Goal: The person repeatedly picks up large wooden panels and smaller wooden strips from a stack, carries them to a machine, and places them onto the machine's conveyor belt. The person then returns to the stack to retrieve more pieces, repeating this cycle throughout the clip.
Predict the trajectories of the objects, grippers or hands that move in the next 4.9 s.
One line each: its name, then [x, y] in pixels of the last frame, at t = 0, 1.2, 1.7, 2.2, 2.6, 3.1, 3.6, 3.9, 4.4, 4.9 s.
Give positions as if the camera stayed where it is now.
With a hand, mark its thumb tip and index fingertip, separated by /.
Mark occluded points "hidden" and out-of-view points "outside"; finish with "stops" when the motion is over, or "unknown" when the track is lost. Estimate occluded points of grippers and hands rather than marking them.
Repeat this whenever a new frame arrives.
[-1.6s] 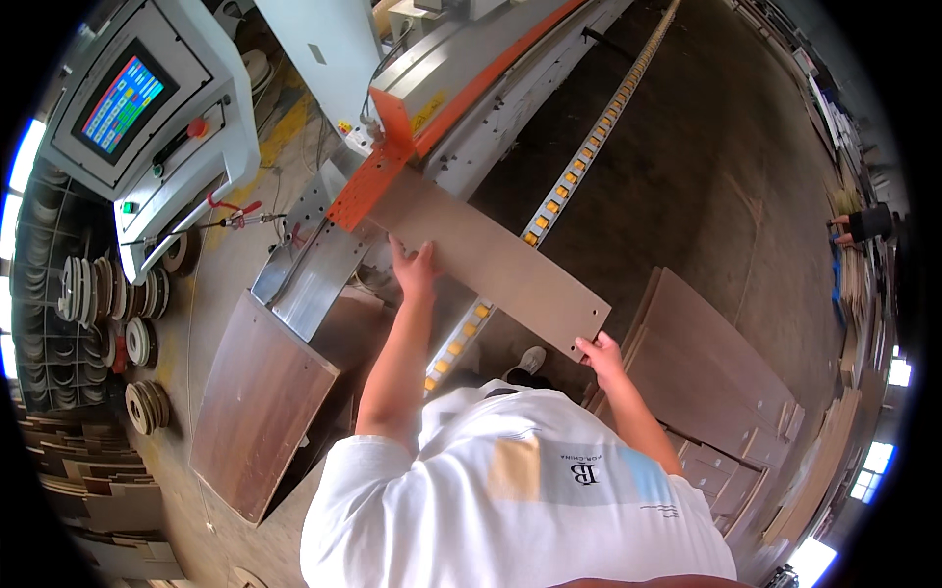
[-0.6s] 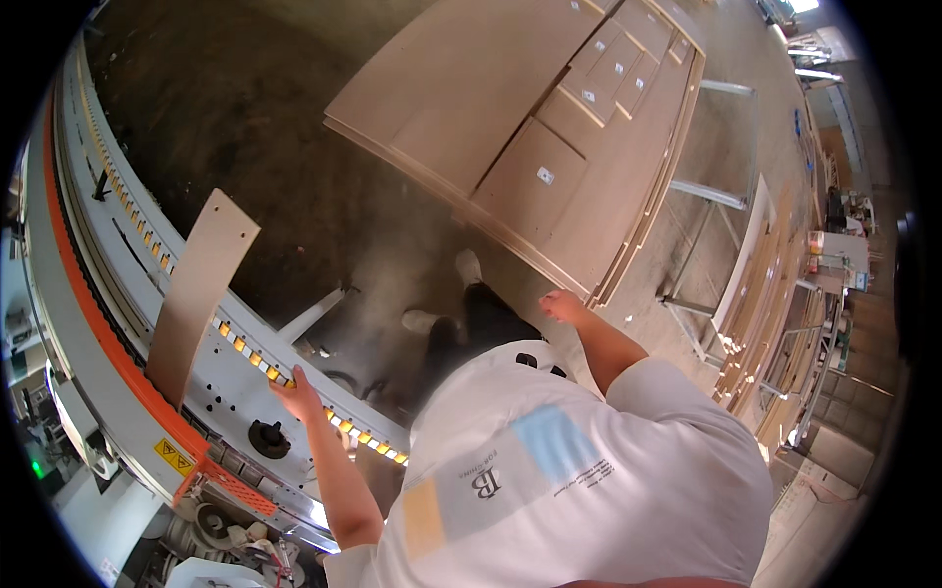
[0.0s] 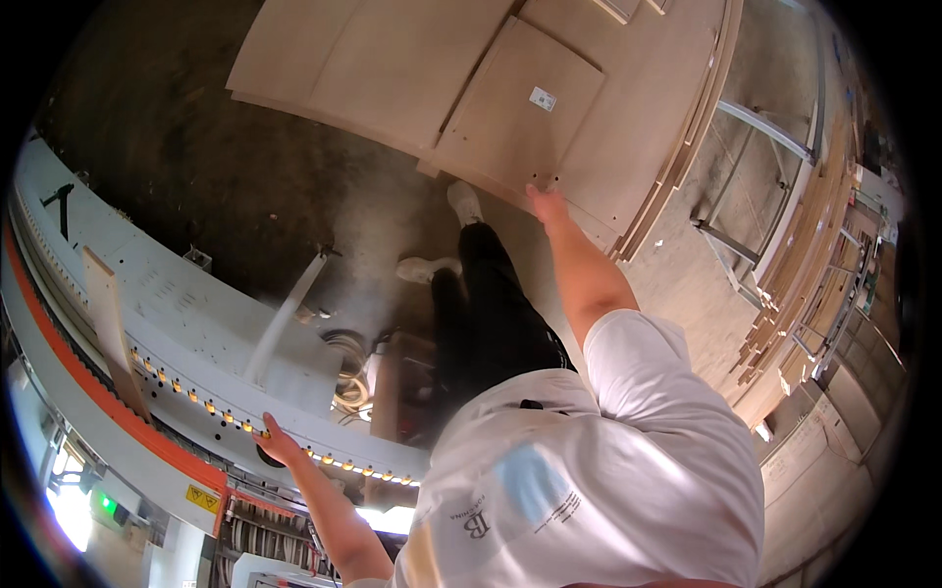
square wooden panel: [523, 106] [563, 119] [253, 447] [301, 499] [306, 507] [255, 473] [202, 447] [202, 447] [202, 447] hidden
long thin wooden strip: hidden hidden hidden hidden hidden hidden [517, 212] [517, 212] [515, 199] [487, 199]
left hand: [264, 413]/[254, 423] [339, 341]/[324, 329] [323, 397]/[313, 377] [334, 476]/[335, 455] [342, 481]/[337, 460] [294, 465]/[288, 444] [267, 418]/[265, 411] [289, 410]/[263, 427] [279, 422]/[254, 439] [280, 420]/[255, 438]
right hand: [530, 187]/[541, 192] [598, 202]/[614, 205] [388, 444]/[364, 436] [375, 393]/[363, 377] [389, 336]/[379, 319] [481, 279]/[482, 260] [554, 310]/[555, 302] [568, 275]/[571, 270] [551, 220]/[563, 197] [547, 250]/[555, 231]

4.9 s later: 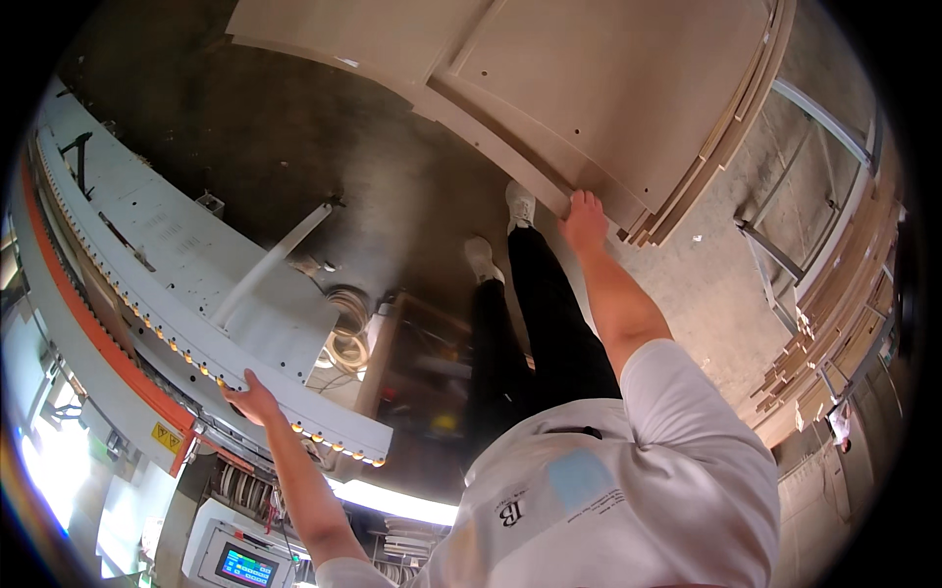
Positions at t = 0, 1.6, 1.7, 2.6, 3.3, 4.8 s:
long thin wooden strip: [493, 150] [787, 448] [793, 440] [865, 372] [867, 324] [876, 323]
left hand: [244, 370]/[219, 385] [741, 379]/[743, 373] [750, 379]/[753, 372] [755, 242]/[749, 239] [764, 328]/[761, 316] [635, 320]/[637, 319]
right hand: [563, 219]/[575, 198] [701, 451]/[711, 437] [706, 448]/[715, 434] [808, 369]/[806, 372] [807, 333]/[812, 340] [831, 260]/[825, 263]

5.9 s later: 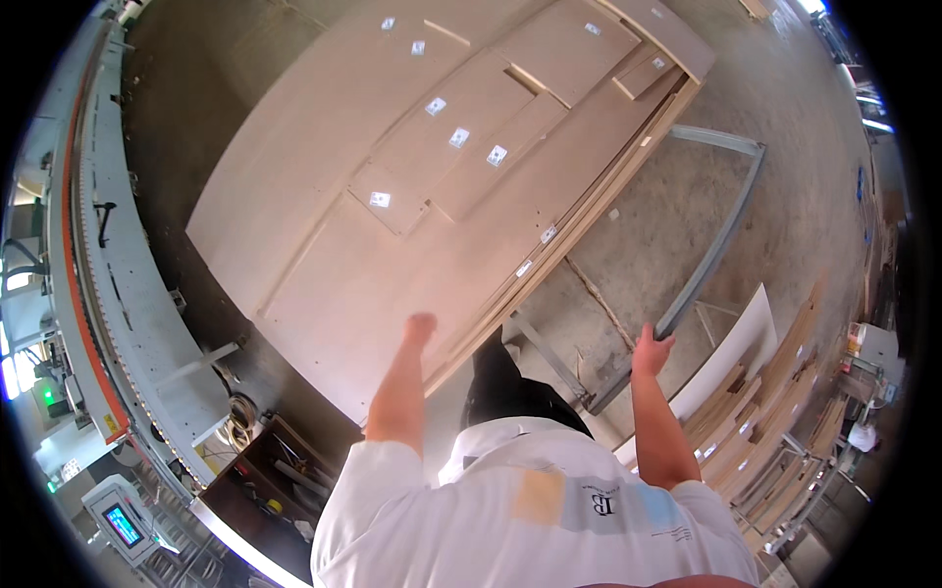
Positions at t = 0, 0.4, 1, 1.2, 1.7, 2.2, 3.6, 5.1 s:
small wooden panel with corner holes: [386, 196] [380, 202] [389, 197] [461, 204] [626, 246] [658, 285] [658, 277] [660, 273]
stack of narrow wooden boards: [471, 126] [471, 126] [471, 126] [471, 126] [471, 126] [472, 134] [484, 155] [479, 137]
left hand: [432, 324]/[432, 321] [395, 232]/[384, 244] [398, 231]/[398, 234] [458, 253]/[461, 255] [492, 205]/[471, 186] [489, 208]/[472, 180] [426, 182]/[414, 158] [449, 200]/[435, 156]
right hand: [648, 322]/[666, 329] [653, 337]/[671, 343] [657, 324]/[686, 320] [622, 267]/[649, 249] [641, 272]/[645, 273] [674, 307]/[679, 306] stops

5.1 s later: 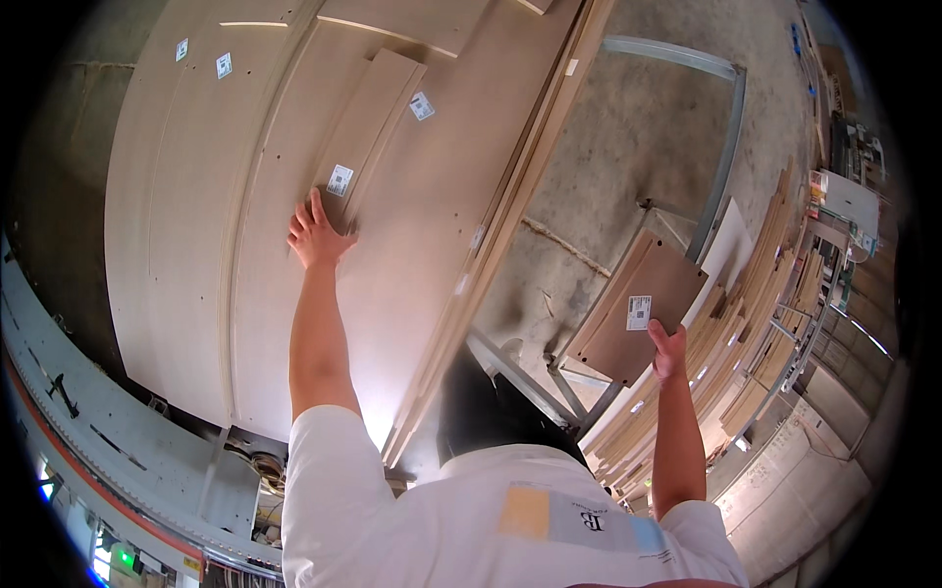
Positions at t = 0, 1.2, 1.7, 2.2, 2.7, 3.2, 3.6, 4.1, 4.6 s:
small wooden panel with corner holes: [639, 309] [633, 306] [636, 307] [668, 396] [591, 508] outside outside outside outside
stack of narrow wooden boards: [358, 144] [386, 213] [392, 217] [369, 360] [425, 521] [416, 566] [370, 585] [322, 578] [318, 587]
left hand: [351, 238]/[312, 191] [409, 256]/[371, 258] [408, 258]/[390, 252] [386, 389]/[369, 380] [452, 523]/[447, 524] [440, 560]/[436, 557] [380, 585]/[376, 579] [335, 578]/[336, 576] outside
right hand: [650, 324]/[650, 310] [644, 318]/[641, 308] [639, 317]/[635, 307] [641, 297]/[634, 283] [596, 359]/[594, 328] [381, 496]/[379, 473] [342, 529]/[339, 513] [284, 561]/[281, 551] outside

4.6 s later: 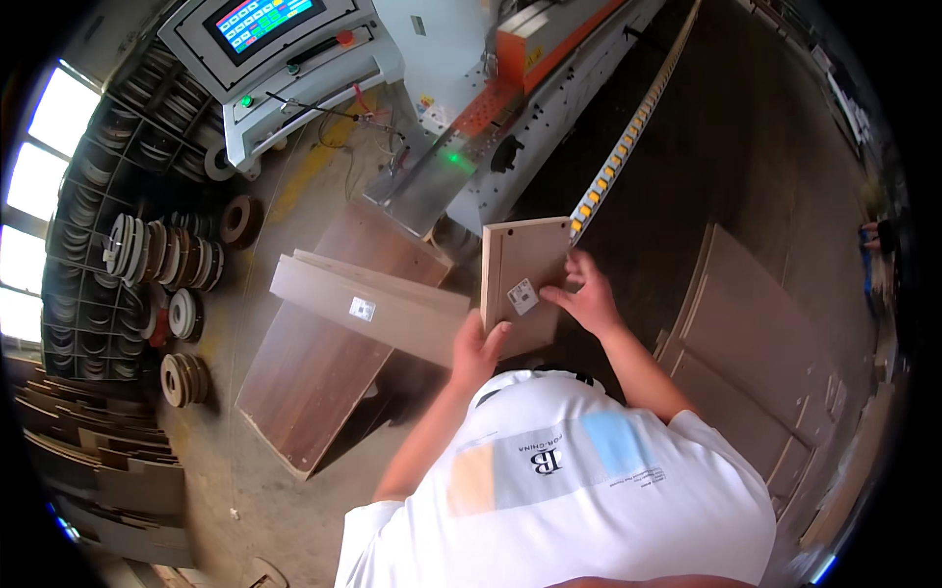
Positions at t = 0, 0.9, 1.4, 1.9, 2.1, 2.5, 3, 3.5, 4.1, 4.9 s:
small wooden panel with corner holes: [524, 279] [499, 120] [503, 97] [528, 75] [542, 75] [565, 32] [565, 32] [565, 32] [565, 32] hidden
air blow gun with hose: [321, 109] [321, 109] [321, 109] [321, 109] [321, 109] [321, 109] [316, 121] [299, 304] [233, 357] [403, 440]
left hand: [509, 325]/[500, 317] [478, 214]/[484, 217] [524, 241]/[516, 240] [512, 276]/[505, 274] [503, 273]/[497, 272] [388, 169]/[379, 166] [336, 142]/[332, 144] [279, 325]/[262, 317] [240, 378]/[224, 383] [421, 452]/[403, 451]
right hand: [551, 288]/[566, 252] [538, 192]/[525, 214] [507, 192]/[511, 196] [534, 155]/[538, 159] [547, 140]/[548, 144] [579, 135]/[577, 136] [618, 223]/[617, 222] [478, 306]/[470, 273] [467, 307]/[463, 278] [467, 297]/[463, 271]

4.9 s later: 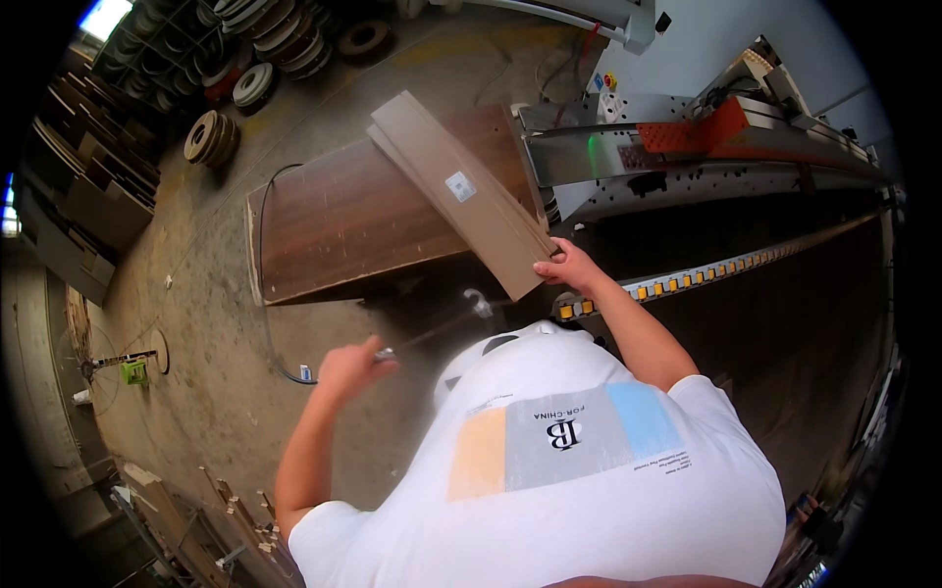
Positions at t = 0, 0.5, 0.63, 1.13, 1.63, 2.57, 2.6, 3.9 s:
stack of narrow wooden boards: [465, 196] [472, 191] [473, 184] [475, 185] [490, 206] [488, 191] stops
narrow wooden board with end holes: hidden hidden hidden hidden hidden [593, 247] [607, 250] [654, 238]
air blow gun with hose: [395, 350] [269, 206] [280, 168] [391, 134] [525, 36] [579, 20] stops
left hand: [394, 365]/[376, 351] [258, 233]/[243, 227] [269, 195]/[255, 187] [365, 123]/[376, 116] [551, 56]/[549, 49] [590, 248]/[584, 228] [588, 256]/[582, 236] [645, 204]/[623, 175]
right hand: [536, 267]/[546, 241] [542, 271]/[539, 248] [542, 272]/[539, 250] [549, 266]/[550, 248] [584, 296]/[590, 291] [636, 339]/[623, 333] [634, 337]/[618, 334] [670, 334]/[664, 340]

